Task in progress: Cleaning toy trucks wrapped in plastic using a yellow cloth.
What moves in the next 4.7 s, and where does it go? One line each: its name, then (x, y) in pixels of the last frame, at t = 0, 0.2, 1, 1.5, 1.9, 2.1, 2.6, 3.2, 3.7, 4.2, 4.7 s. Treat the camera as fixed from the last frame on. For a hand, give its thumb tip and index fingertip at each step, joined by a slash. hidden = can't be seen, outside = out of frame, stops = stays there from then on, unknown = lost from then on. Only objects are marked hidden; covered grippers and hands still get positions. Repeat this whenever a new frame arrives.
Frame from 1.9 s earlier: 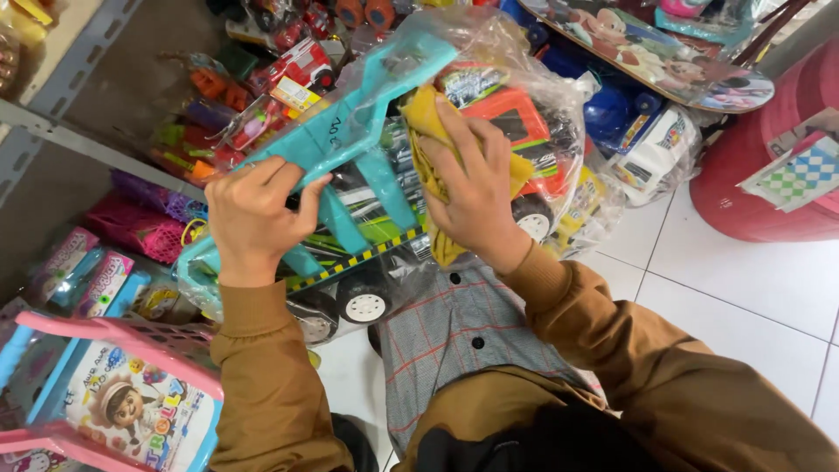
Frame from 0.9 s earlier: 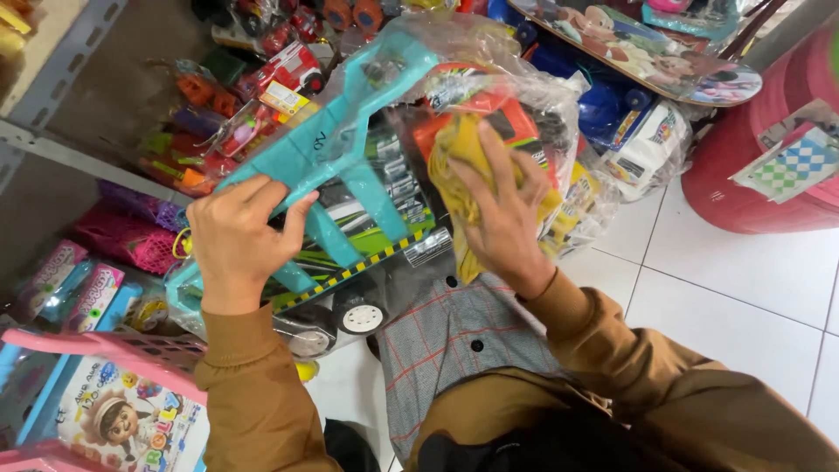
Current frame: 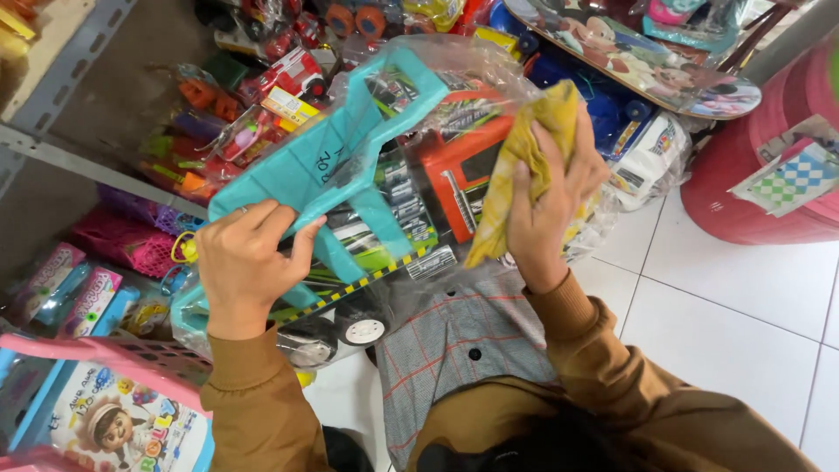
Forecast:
plastic-wrapped teal and orange toy dump truck: (375, 205) (371, 204) (353, 206) (345, 206) (347, 202) (344, 204) (333, 207) (337, 201) (342, 198) (347, 207) (350, 206)
yellow checked cloth: (524, 168) (522, 216) (493, 196) (439, 234) (458, 148) (413, 191) (511, 189) (460, 143) (437, 223) (533, 190) (521, 164)
left hand: (315, 216)/(284, 230) (317, 214)/(287, 227) (311, 212)/(277, 223) (300, 205)/(268, 214) (304, 207)/(274, 214) (297, 208)/(267, 217) (292, 205)/(259, 212) (294, 200)/(266, 206) (299, 202)/(269, 211) (309, 207)/(278, 219) (305, 211)/(274, 221)
right hand: (515, 160)/(529, 126) (518, 216)/(534, 182) (492, 195)/(506, 160) (435, 249)/(423, 215) (452, 157)/(450, 114) (406, 207)/(393, 166) (502, 197)/(505, 161) (451, 143)/(444, 108) (428, 240)/(416, 208) (533, 186)/(543, 157) (517, 167)/(520, 137)

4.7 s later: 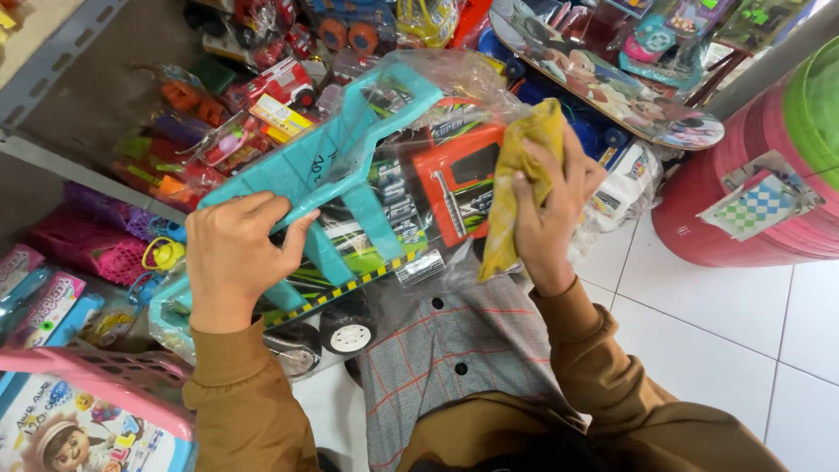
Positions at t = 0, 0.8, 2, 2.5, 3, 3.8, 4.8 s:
yellow checked cloth: (522, 177) (483, 190) (352, 211) (353, 209) (359, 212) (391, 230) (434, 249)
left hand: (312, 212)/(281, 221) (352, 240)/(284, 218) (328, 205)/(273, 159) (334, 206)/(277, 161) (337, 209)/(279, 162) (277, 278)/(221, 262) (286, 312)/(272, 276)
right hand: (517, 180)/(522, 151) (477, 192)/(481, 162) unknown

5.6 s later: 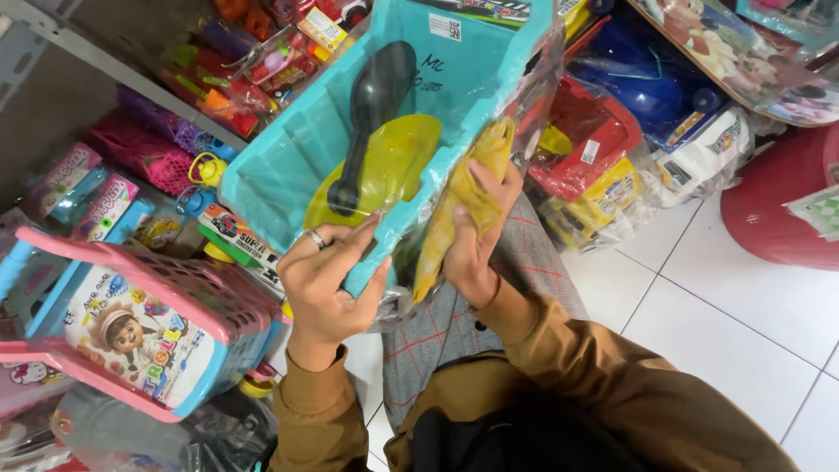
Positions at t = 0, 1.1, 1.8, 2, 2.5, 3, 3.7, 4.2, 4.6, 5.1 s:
plastic-wrapped teal and orange toy dump truck: (404, 147) (414, 133) (424, 136) (426, 137) (405, 140) (407, 134) (431, 122) (433, 124) (446, 127) (445, 122)
yellow checked cloth: (464, 199) (515, 177) (515, 206) (497, 278) (501, 306) (466, 151) (433, 154) (416, 191) (500, 80) (485, 52)
left hand: (383, 256)/(374, 214) (442, 262)/(428, 224) (457, 264)/(437, 223) (465, 267)/(447, 228) (459, 262)/(437, 226) (466, 269)/(447, 233) (481, 274)/(462, 236) (477, 271)/(460, 241) (495, 277)/(473, 253) (487, 275)/(458, 253)
right hand: (458, 210)/(478, 169) (513, 168)/(495, 164) (496, 231)/(498, 213) (495, 284)/(506, 245) (516, 287)/(510, 248) (446, 186)/(397, 138) (431, 183)/(369, 152) (412, 219)/(354, 180) (466, 99)/(454, 34) (455, 78)/(439, 28)

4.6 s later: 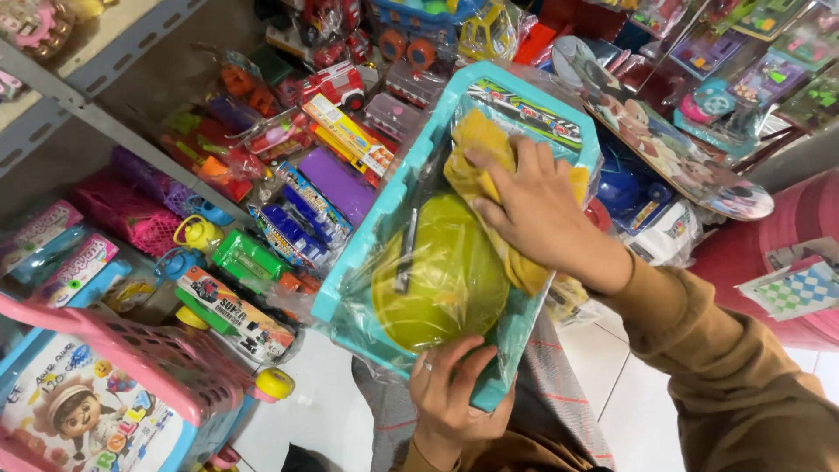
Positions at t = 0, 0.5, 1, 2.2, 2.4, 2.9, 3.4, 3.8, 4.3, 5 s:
plastic-wrapped teal and orange toy dump truck: (459, 231) (458, 226) (459, 227) (422, 225) (422, 232) (415, 231) (420, 234) (415, 233) (423, 235) (413, 237)
yellow checked cloth: (505, 194) (492, 172) (447, 232) (396, 241) (441, 161) (407, 234) (426, 266) (423, 269) (486, 232) (446, 261)
left hand: (505, 370)/(487, 347) (498, 367)/(473, 347) (505, 367)/(479, 363) (487, 359)/(461, 360) (488, 364)/(464, 366) (483, 360)/(458, 364) (491, 364)/(468, 370) stops
right hand: (475, 206)/(467, 156) (466, 189)/(454, 151) (423, 238)/(400, 194) (398, 259)/(355, 219) (430, 162)/(414, 116) (403, 242)/(366, 216) (417, 282)/(383, 264) (425, 289)/(378, 273) (465, 236)/(442, 202) (433, 276)/(404, 254)

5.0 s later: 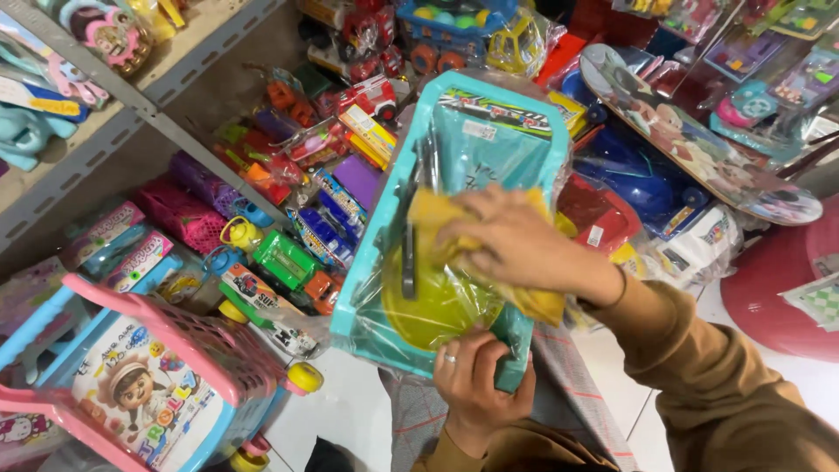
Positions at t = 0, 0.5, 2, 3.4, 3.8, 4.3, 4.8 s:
yellow checked cloth: (482, 249) (475, 206) (412, 219) (397, 299) (455, 157) (445, 238) (441, 206)
left hand: (525, 353)/(502, 348) (520, 338)/(495, 339) (532, 334)/(512, 328) (542, 352)/(523, 351) (535, 344)/(516, 340) (540, 352)/(519, 348) (389, 226)/(352, 204)
right hand: (469, 263)/(443, 241) (458, 218)/(433, 182) (385, 225)/(359, 198) (357, 340)/(345, 316) (419, 160)/(406, 142) (485, 291)/(450, 262) (461, 258)/(425, 193)

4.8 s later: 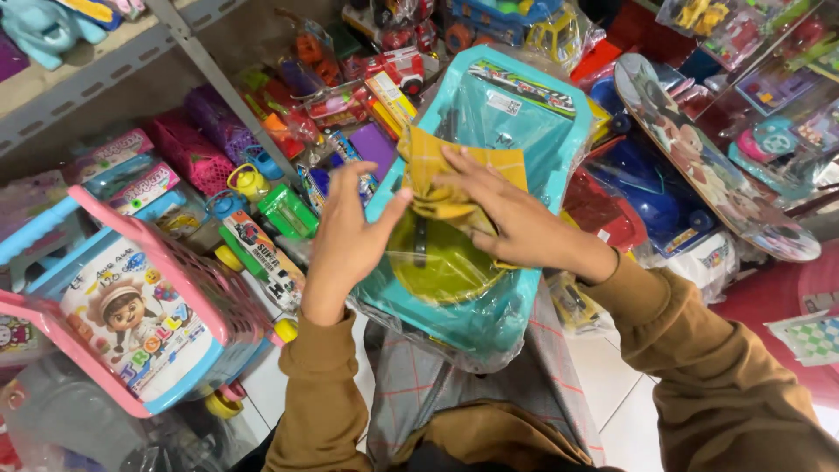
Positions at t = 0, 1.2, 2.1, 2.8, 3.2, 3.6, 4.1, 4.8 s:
plastic-wrapped teal and orange toy dump truck: (469, 205) (484, 206) (484, 206) (478, 206) (457, 212) (420, 215) (409, 217) (418, 211)
yellow checked cloth: (459, 181) (480, 221) (511, 244) (534, 301) (564, 239) (507, 239) (481, 340) (478, 329)
left hand: (404, 193)/(370, 165) (416, 207)/(398, 180) (435, 212)/(420, 156) (422, 212)/(409, 169) (397, 213)/(387, 178) (362, 217)/(352, 188) (356, 222)/(349, 200) (365, 212)/(357, 192)
right hand: (470, 237)/(445, 165) (512, 250)/(465, 213) (536, 283)/(519, 250) (520, 314)/(538, 287) (545, 282)/(553, 252) (504, 245)/(512, 223) (474, 369)/(487, 342) (471, 352)/(465, 325)

